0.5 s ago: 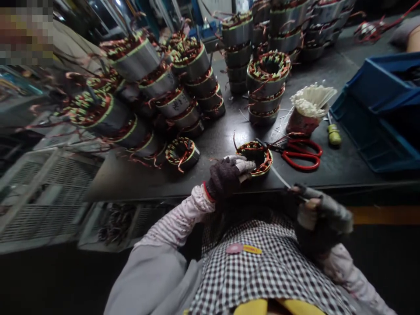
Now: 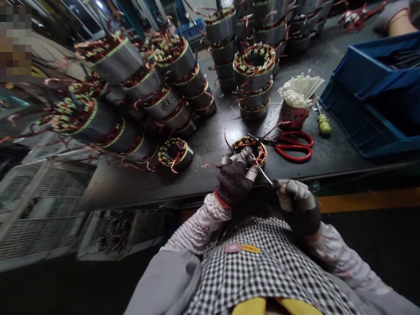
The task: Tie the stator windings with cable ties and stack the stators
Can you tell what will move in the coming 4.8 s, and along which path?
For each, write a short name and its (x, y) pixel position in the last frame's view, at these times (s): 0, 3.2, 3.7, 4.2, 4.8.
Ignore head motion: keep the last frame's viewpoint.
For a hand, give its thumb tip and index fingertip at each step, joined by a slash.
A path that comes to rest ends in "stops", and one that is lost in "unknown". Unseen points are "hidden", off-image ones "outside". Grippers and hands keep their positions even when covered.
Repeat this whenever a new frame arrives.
white cable tie: hidden (284, 139) (263, 170) (262, 176) (255, 167)
left hand: (256, 165)/(255, 156) (245, 171)/(252, 164) (244, 158)/(243, 151) (244, 159)/(245, 154) (247, 160)/(249, 161)

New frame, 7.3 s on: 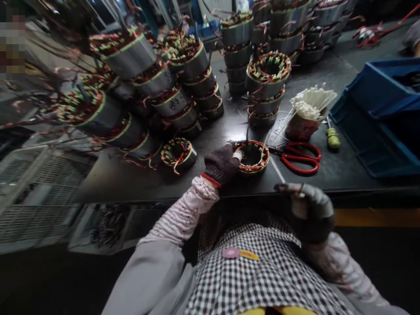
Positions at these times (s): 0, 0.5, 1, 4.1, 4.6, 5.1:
copper-wound stator: (251, 157) (263, 155) (259, 154) (261, 158) stops
red-handled scissors: (293, 156) (293, 156) (293, 156) (295, 156) (314, 160) (313, 170)
white cable tie: (278, 171) (272, 183) hidden hidden hidden hidden
left hand: (238, 151)/(234, 146) (264, 170)/(259, 147) (253, 160)/(258, 149) (256, 170)/(255, 151) (256, 172)/(252, 154) (254, 172)/(252, 153)
right hand: (299, 185)/(290, 182) (283, 206)/(275, 198) unknown

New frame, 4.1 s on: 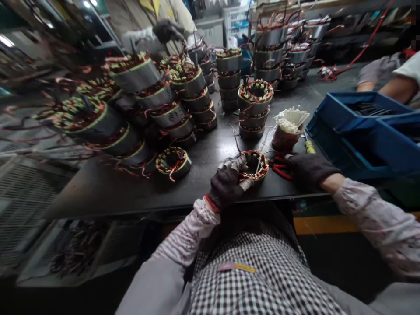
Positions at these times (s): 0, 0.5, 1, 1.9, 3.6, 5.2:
copper-wound stator: (251, 167) (252, 168) (250, 166) (249, 167) (308, 60) (308, 60)
copper-wound stator: (173, 164) (173, 164) (173, 164) (173, 164) (173, 164) (238, 168)
stack of stators: (254, 109) (254, 109) (254, 109) (254, 109) hidden (293, 92)
red-handled scissors: (281, 165) (296, 169) (295, 176) hidden (275, 159) (284, 160)
left hand: (248, 178)/(247, 160) (247, 179)/(244, 163) (246, 180)/(243, 162) (246, 179)/(238, 159) unknown
right hand: (278, 168)/(284, 166) (289, 173)/(290, 166) (281, 179)/(285, 178) unknown

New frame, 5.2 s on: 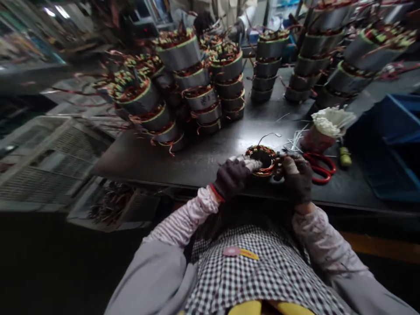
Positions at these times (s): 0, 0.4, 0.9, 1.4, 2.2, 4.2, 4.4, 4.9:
white cable tie: hidden hidden hidden (283, 189) (277, 177) (290, 157) (280, 163) hidden
left hand: (249, 170)/(260, 165) (255, 175)/(254, 170) (258, 176)/(258, 163) (263, 174)/(268, 163) (267, 167)/(269, 165) (256, 180)/(258, 170) (251, 176)/(259, 173) (254, 176)/(267, 177)
right hand: (281, 157)/(275, 157) (334, 145)/(342, 143) (347, 133)/(337, 130) (296, 213)/(289, 209) (280, 181)/(276, 178) (280, 171)/(293, 158) (267, 169)/(277, 155) (333, 140)/(338, 140)

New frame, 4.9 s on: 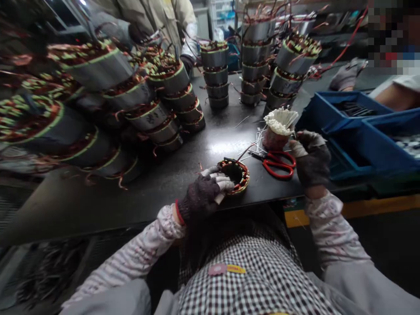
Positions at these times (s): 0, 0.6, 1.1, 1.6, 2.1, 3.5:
white cable tie: hidden (254, 194) (250, 199) (247, 193) (248, 188) (238, 183)
left hand: (225, 193)/(238, 190) (237, 183)/(236, 178) (234, 179)/(231, 170) (232, 178)/(230, 170) (233, 178)/(232, 174) (240, 180)/(240, 178)
right hand: (286, 139)/(290, 138) (270, 218)/(265, 215) (262, 217)/(257, 213) (257, 211)/(250, 206) (255, 207)/(248, 202) (240, 184)/(235, 185)

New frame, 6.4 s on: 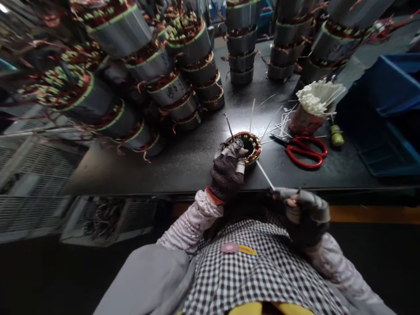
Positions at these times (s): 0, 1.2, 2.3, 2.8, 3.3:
white cable tie: (265, 132) (266, 128) (267, 131) (266, 131) (254, 114)
white cable tie: (266, 176) (258, 174) (257, 185) (264, 177) (251, 165)
left hand: (241, 157)/(245, 148) (242, 155)/(245, 145) (242, 155)/(244, 142) (241, 157)/(246, 150) (249, 159)/(251, 157)
right hand: (281, 201)/(277, 203) (265, 196)/(262, 192) (259, 186)/(252, 177) (252, 170)/(250, 165) (247, 163)/(254, 164)

